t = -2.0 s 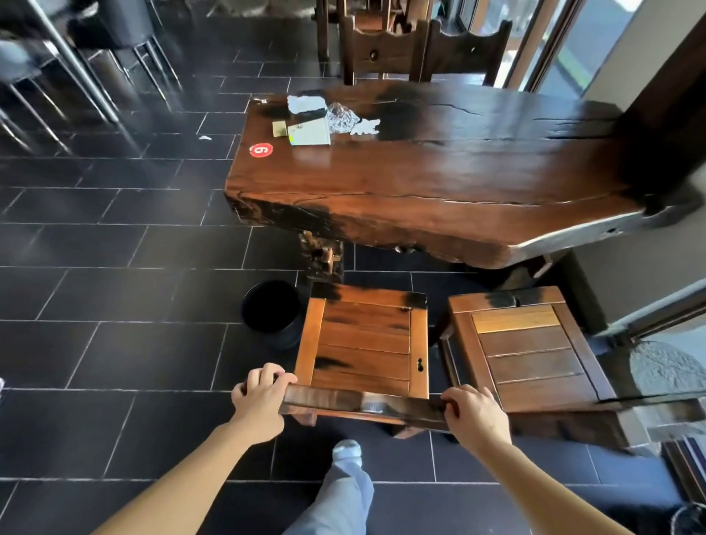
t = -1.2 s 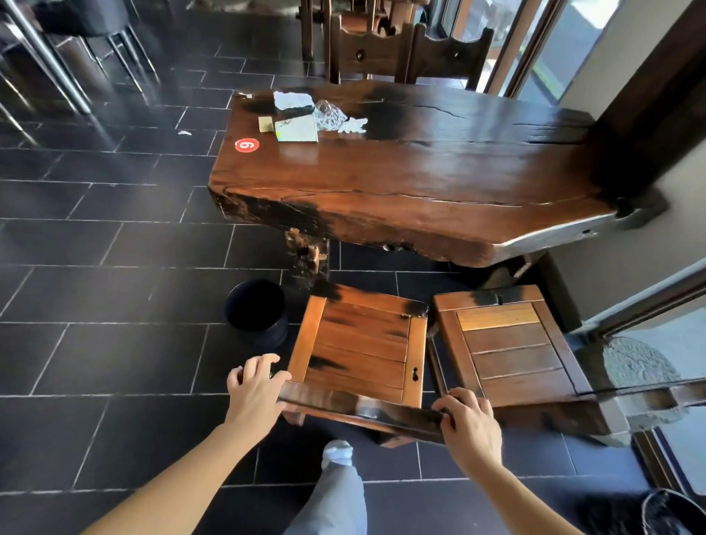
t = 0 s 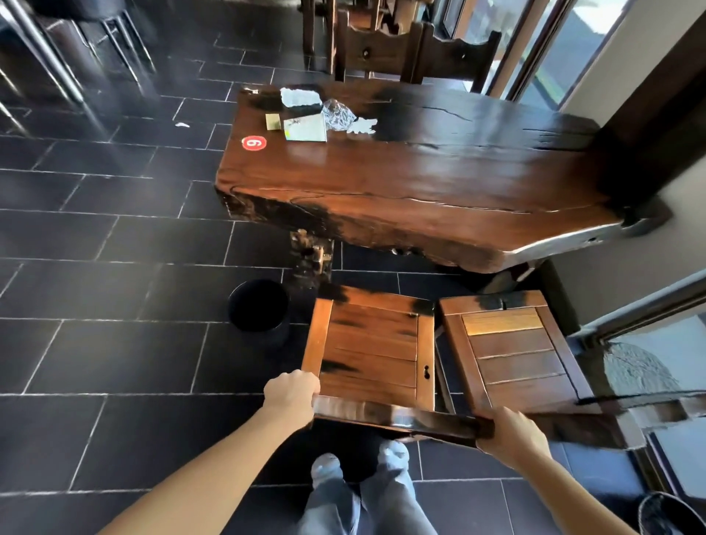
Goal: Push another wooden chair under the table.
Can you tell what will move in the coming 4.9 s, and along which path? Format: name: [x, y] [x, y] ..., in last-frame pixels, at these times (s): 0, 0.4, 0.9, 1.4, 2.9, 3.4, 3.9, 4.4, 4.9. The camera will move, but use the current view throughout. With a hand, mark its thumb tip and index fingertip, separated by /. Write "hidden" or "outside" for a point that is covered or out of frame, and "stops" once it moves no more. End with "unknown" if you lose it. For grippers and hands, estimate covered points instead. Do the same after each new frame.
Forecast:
wooden chair with dark-stained orange seat: [371, 353] [372, 347] [377, 313] [381, 305] [388, 293] [387, 292] [386, 296] [389, 304] [390, 305]
left hand: [302, 401]/[313, 391] [317, 388]/[325, 381] [327, 317]/[331, 322] [326, 320]/[327, 325] [345, 299]/[337, 308] [345, 304]/[337, 307] [336, 309]/[340, 305] [336, 329]/[339, 331] [339, 333]/[341, 336]
right hand: [480, 442]/[472, 425] [471, 427]/[458, 400] [472, 364]/[468, 351] [472, 344]/[471, 332] [479, 316]/[477, 311] [485, 328]/[492, 308] [488, 321]/[496, 306] [495, 333]/[501, 319] [500, 338]/[504, 324]

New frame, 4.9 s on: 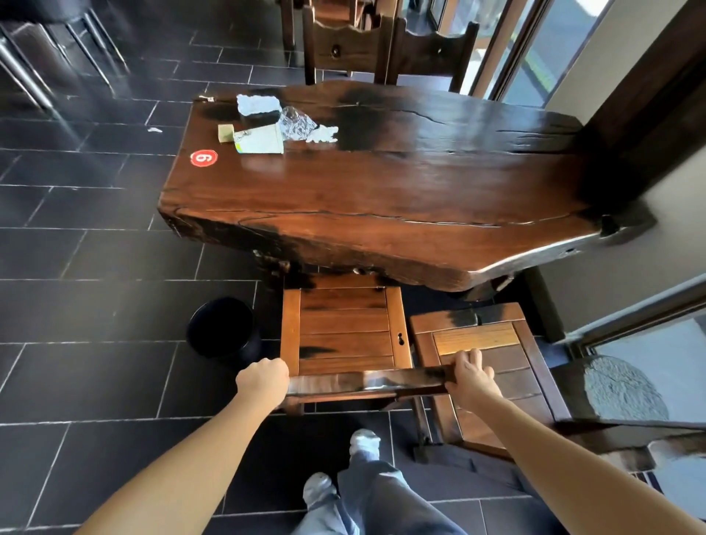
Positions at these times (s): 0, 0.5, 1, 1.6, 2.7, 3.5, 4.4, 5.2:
wooden chair with one yellow seat slat: [496, 375] [496, 375] [496, 375] [496, 375] [498, 382] [488, 347] [478, 331] [475, 326]
left hand: [272, 380]/[276, 382] [269, 372]/[277, 378] [276, 372]/[280, 372] [311, 394]/[299, 360] [586, 460]/[586, 458] [561, 385]/[557, 389] [515, 337]/[513, 343] [515, 357]/[503, 342]
right hand: [449, 381]/[456, 363] [445, 388]/[447, 371] [434, 395]/[455, 355] [445, 389]/[448, 360] outside [672, 365]/[665, 365] [642, 339]/[630, 339] [658, 356]/[635, 334]

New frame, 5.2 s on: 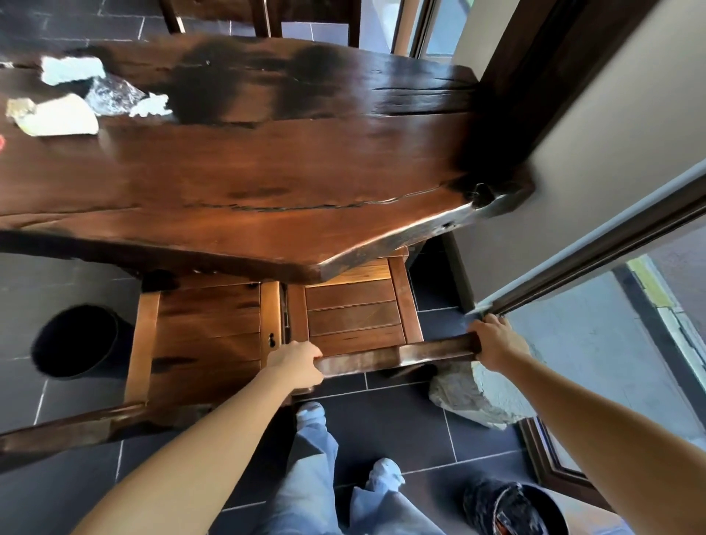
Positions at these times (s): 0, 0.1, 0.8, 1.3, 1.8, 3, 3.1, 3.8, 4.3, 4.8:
wooden chair with dark-stained orange seat: [207, 344] [207, 344] [207, 344] [207, 344] [207, 344] [207, 344] [207, 344] [197, 346] [192, 345] [189, 345]
wooden chair with one yellow seat slat: [353, 314] [353, 313] [353, 326] [351, 327] [352, 325] [348, 326] stops
left hand: [321, 370]/[321, 349] [312, 371]/[316, 350] [299, 391]/[308, 370] [299, 400]/[307, 375] [312, 410]/[302, 371] [272, 426]/[268, 375] [224, 430]/[215, 375] [27, 450]/[28, 422] [29, 449]/[28, 427] [18, 453]/[22, 434]
right hand: [483, 350]/[469, 325] [480, 354]/[467, 332] [480, 379]/[454, 355] [474, 386]/[453, 364] [399, 401]/[395, 371] [366, 391]/[350, 371] [337, 369]/[328, 366] [229, 415]/[217, 393] stops

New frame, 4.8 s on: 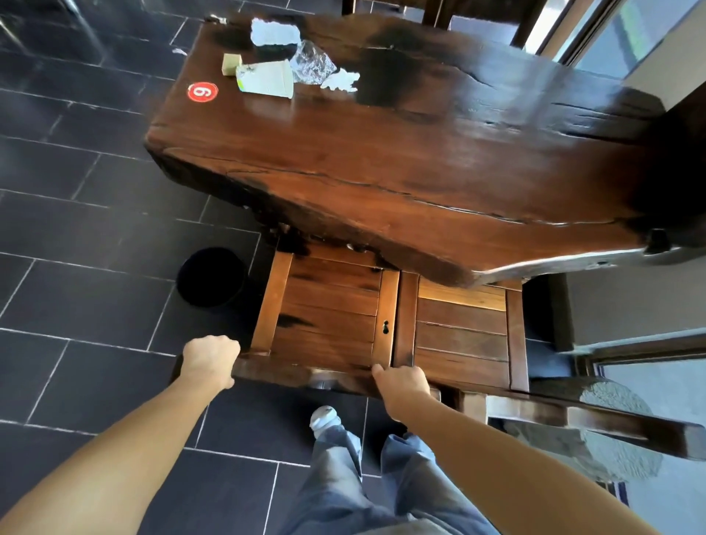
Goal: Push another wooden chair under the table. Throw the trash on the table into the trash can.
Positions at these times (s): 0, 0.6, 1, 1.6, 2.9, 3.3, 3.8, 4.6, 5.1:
wooden chair with dark-stained orange seat: [328, 314] [324, 317] [321, 317] [319, 319] [271, 260] stops
wooden chair with one yellow seat slat: [461, 334] [461, 334] [461, 334] [461, 334] [465, 338] [467, 343] [466, 345] [394, 291] [394, 291]
left hand: [227, 374]/[226, 358] [221, 382]/[223, 369] [206, 381]/[210, 374] [214, 381]/[212, 364] [472, 428]/[475, 386] [472, 440]/[472, 396] [457, 450]/[461, 407] [233, 392]/[208, 345] outside
right hand: [402, 398]/[383, 371] [401, 400]/[387, 375] [385, 405]/[376, 384] [377, 403]/[368, 385] [531, 415]/[503, 391] [536, 423]/[509, 411] [521, 430]/[502, 419] [300, 399]/[288, 355] outside

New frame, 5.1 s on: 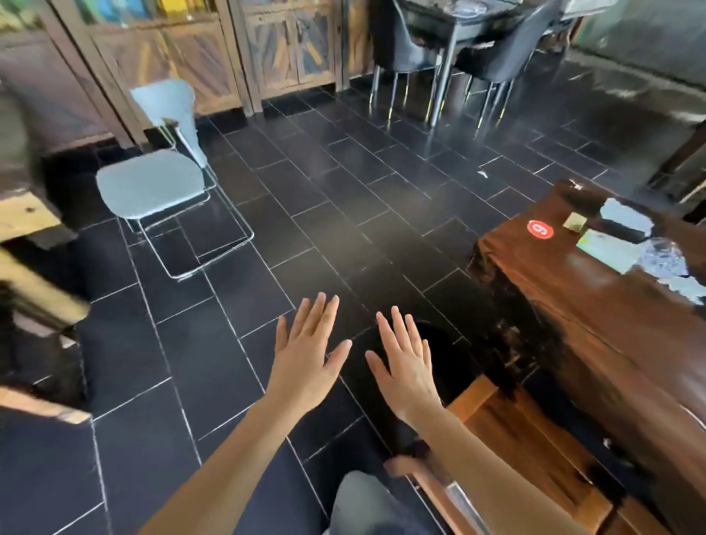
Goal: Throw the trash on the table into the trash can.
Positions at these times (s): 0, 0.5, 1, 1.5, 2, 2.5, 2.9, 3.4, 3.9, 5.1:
white paper cup: [609, 250] [609, 250] [609, 250] [609, 250] [609, 250] [609, 250] [608, 257] [544, 259] [461, 289] [437, 343]
small tan-green box: [575, 222] [575, 222] [575, 222] [575, 222] [575, 222] [575, 222] [552, 222] [545, 227] [503, 261] hidden
left hand: [346, 334]/[332, 289] [337, 211]/[334, 184] [402, 135]/[409, 123] [481, 134]/[501, 137] [561, 162]/[582, 158] [586, 206]/[608, 217] [538, 200]/[555, 215] [542, 220]/[555, 227] [498, 251]/[508, 262] [472, 307]/[461, 310]
right hand: [369, 348]/[381, 309] [365, 236]/[377, 217] [428, 171]/[446, 158] [491, 194]/[515, 194] [567, 196]/[595, 203] [606, 234]/[614, 264] [597, 234]/[602, 259] [533, 239]/[554, 257] [473, 262]/[456, 281] [450, 308]/[450, 311]

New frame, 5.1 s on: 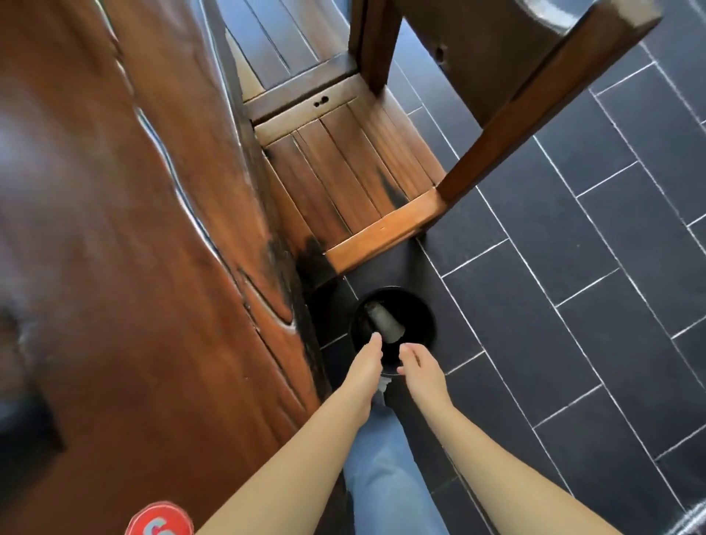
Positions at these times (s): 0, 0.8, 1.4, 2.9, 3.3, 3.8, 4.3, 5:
flat white napkin: outside outside outside [133, 468] [334, 364] [409, 351] [408, 322] hidden
crumpled white tissue: outside outside outside [140, 397] [324, 337] [416, 335] [405, 311] hidden
left hand: [379, 336]/[380, 344] outside outside [118, 444]/[131, 418] [327, 348]/[338, 343] [400, 327]/[397, 334] [398, 318]/[384, 322] outside
right hand: [402, 347]/[395, 346] [30, 373]/[11, 366] outside [116, 419]/[143, 388] [358, 367]/[349, 347] [419, 341]/[403, 338] [422, 332]/[424, 331] [181, 301]/[164, 287]

